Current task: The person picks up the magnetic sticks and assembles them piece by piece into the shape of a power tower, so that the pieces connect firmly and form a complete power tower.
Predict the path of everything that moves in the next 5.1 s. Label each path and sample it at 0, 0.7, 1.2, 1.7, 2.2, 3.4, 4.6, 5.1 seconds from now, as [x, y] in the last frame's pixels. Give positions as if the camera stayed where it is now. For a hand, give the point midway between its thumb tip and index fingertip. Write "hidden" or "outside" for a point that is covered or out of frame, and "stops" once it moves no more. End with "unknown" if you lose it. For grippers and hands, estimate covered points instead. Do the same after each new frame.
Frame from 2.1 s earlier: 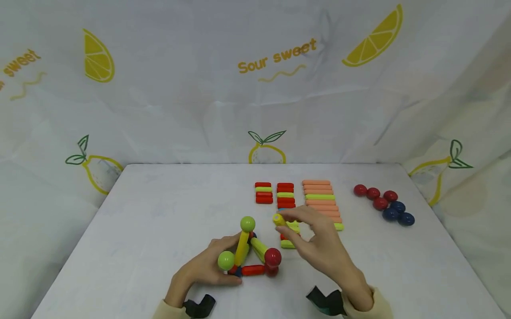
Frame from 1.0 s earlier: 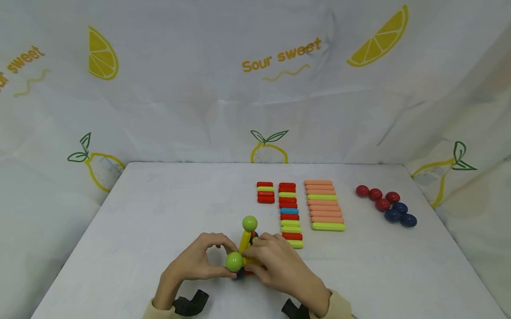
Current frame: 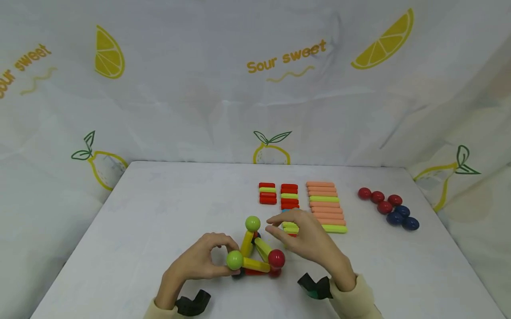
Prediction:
magnetic stick-and-ball tower: [255, 253] [254, 252] [254, 253] [253, 253] [250, 252] [241, 240] [238, 246] [236, 245]
short red stick: [268, 202] [267, 202] [269, 211] [259, 238] [255, 258] [228, 236] stops
short red stick: [267, 196] [267, 196] [267, 196] [267, 196] [267, 196] [265, 198] [242, 246] [238, 252]
left hand: [245, 266] [243, 264] [245, 265] [245, 264] [245, 262] [241, 232] [241, 242] [241, 242]
right hand: [271, 232] [271, 205] [272, 213] [260, 242] [255, 266] [272, 203] [243, 249] [239, 258]

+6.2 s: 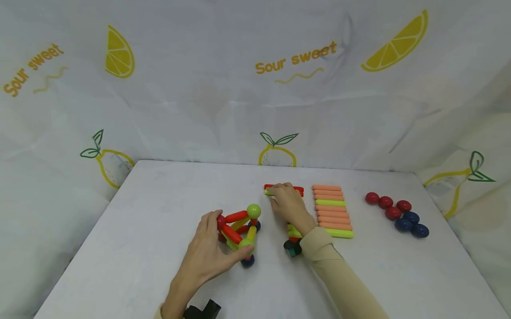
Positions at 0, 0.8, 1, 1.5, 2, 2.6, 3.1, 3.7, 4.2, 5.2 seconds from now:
magnetic stick-and-ball tower: [240, 235] [250, 251] [249, 253] [243, 253] [242, 251] [251, 255] [253, 256] [252, 256] [254, 254] [258, 250]
short red stick: [236, 216] [253, 234] hidden hidden hidden [261, 243] [263, 245] [263, 244] [265, 243] [268, 238]
short red stick: [231, 234] [234, 241] [237, 242] [239, 243] [239, 241] [241, 240] [244, 241] [243, 242] [245, 240] [248, 237]
short lime stick: [270, 192] [259, 206] [253, 240] [249, 260] [243, 262] [249, 260] [250, 262] [250, 262] [253, 261] [257, 256]
short red stick: [270, 186] [270, 186] [270, 186] [270, 186] [270, 186] [270, 186] [269, 187] [258, 195] [257, 216] [260, 213]
left hand: [242, 230] [248, 241] [250, 243] [250, 244] [253, 248] [255, 246] [256, 248] [258, 246] [260, 244] [261, 241]
right hand: [275, 196] [260, 211] [253, 244] [246, 270] [245, 272] [265, 209] [275, 193] [262, 199] [260, 220] [305, 260]

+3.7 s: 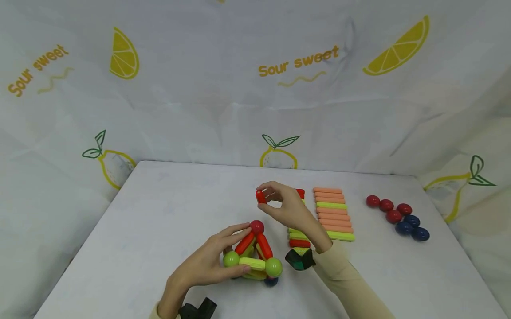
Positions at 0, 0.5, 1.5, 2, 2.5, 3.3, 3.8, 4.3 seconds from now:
magnetic stick-and-ball tower: [254, 257] [256, 256] [259, 251] [259, 252] [258, 252] [254, 271] [258, 250] [258, 250]
short red stick: [264, 245] [266, 245] [270, 240] [269, 240] [268, 241] [255, 255] [251, 235] [251, 235]
short red stick: [245, 243] [247, 241] [250, 238] [250, 237] [249, 238] [241, 272] [256, 255] [255, 255]
short lime stick: [252, 263] [255, 262] [258, 257] [258, 256] [258, 258] [262, 278] [269, 241] [269, 241]
short red stick: [260, 197] [259, 217] [262, 215] [262, 214] [261, 215] [235, 241] stops
short lime stick: [301, 251] [301, 251] [302, 252] [291, 242] [282, 253] [277, 252] [265, 213] [264, 214]
short red stick: [299, 244] [299, 244] [299, 244] [299, 244] [299, 244] [297, 249] [280, 246] [279, 253]
left hand: [260, 248] [261, 246] [263, 243] [262, 242] [259, 245] [246, 259] [249, 250] [245, 248]
right hand: [264, 201] [262, 221] [306, 262] [293, 247] [295, 243] [301, 252] [284, 248] [280, 257]

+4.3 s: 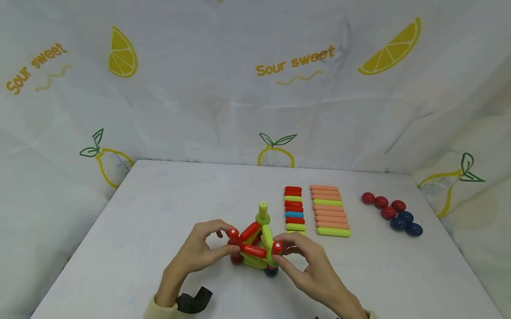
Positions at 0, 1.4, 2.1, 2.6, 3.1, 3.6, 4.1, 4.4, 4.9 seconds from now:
magnetic stick-and-ball tower: [256, 245] [257, 245] [257, 245] [256, 245] [257, 244] [257, 244] [245, 246] [254, 246] [256, 243]
dark blue ball: [398, 224] [379, 208] [265, 199] stops
red ball: [388, 213] [388, 213] [388, 213] [387, 221] [387, 225] [287, 203] [233, 229] stops
right hand: [278, 252] [378, 208] [261, 204] [359, 197] [389, 223] [286, 208] [227, 237] [253, 222] [414, 210]

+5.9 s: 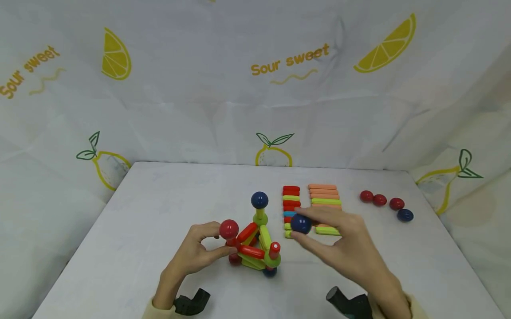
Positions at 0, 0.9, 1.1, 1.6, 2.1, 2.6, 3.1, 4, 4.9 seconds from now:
magnetic stick-and-ball tower: [253, 245] [254, 244] [253, 244] [253, 245] [251, 248] [250, 248] [251, 247] [243, 232] [255, 249]
short red stick: [248, 232] [247, 232] [248, 232] [248, 231] hidden hidden hidden [244, 220] [265, 243]
short lime stick: [264, 237] [263, 236] [264, 236] [263, 236] hidden hidden hidden [254, 231] [255, 262]
short red stick: [275, 250] [274, 253] [273, 253] [274, 253] hidden hidden hidden [242, 250] [234, 261]
dark blue ball: [259, 200] [259, 200] [260, 200] [260, 200] [260, 199] [260, 199] [259, 200] [261, 199] [282, 247]
red ball: [228, 229] [228, 229] [228, 229] [229, 228] [228, 229] [228, 228] [228, 229] [220, 200] [255, 208]
dark blue ball: [301, 223] [276, 239] [276, 239] [275, 239] [274, 237] [270, 239] [274, 237] [242, 236] [232, 249]
long lime stick: [328, 230] [328, 230] [327, 230] [313, 214] [246, 228] [247, 240] [247, 244] [227, 223] [245, 230]
long peach stick: [328, 224] [328, 224] [328, 224] [328, 224] [328, 224] [328, 224] [328, 224] [326, 225] [264, 215]
left hand: [242, 244] [242, 243] [242, 244] [242, 243] [241, 243] [241, 243] [242, 244] [244, 231] [246, 258]
right hand: [302, 225] [330, 223] [331, 236] [316, 214] [251, 228] [249, 244] [254, 231] [328, 229] [272, 218]

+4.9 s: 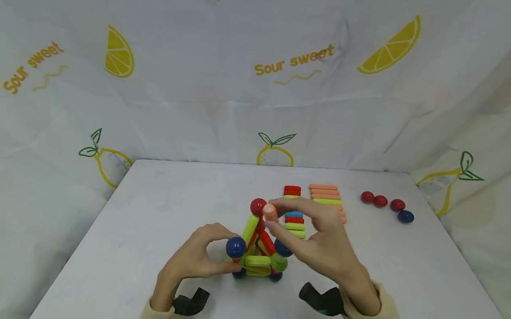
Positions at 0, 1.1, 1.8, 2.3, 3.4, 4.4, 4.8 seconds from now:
magnetic stick-and-ball tower: [257, 248] [256, 248] [243, 230] [257, 248] [253, 251] [261, 252] [261, 251]
short red stick: [267, 242] hidden [252, 237] [257, 262] hidden hidden hidden
dark blue ball: [283, 246] [284, 242] [238, 238] [234, 253] stops
red ball: [258, 207] [259, 207] [263, 202] [282, 243] hidden [287, 251] [287, 251]
dark blue ball: [236, 247] [233, 242] [222, 199] [253, 209] [263, 210] stops
long lime stick: [250, 229] [250, 227] [242, 211] [263, 234] [264, 228] [270, 236] [270, 236]
long peach stick: [271, 214] [257, 253] [227, 222] [246, 232] [252, 231] stops
long peach stick: [343, 219] [343, 219] [324, 219] [321, 222] [259, 258] stops
left hand: [248, 257] [248, 257] [237, 233] [252, 248] [241, 256] stops
right hand: [276, 218] [263, 239] [331, 223] [324, 222] [254, 261] [298, 241] [297, 233]

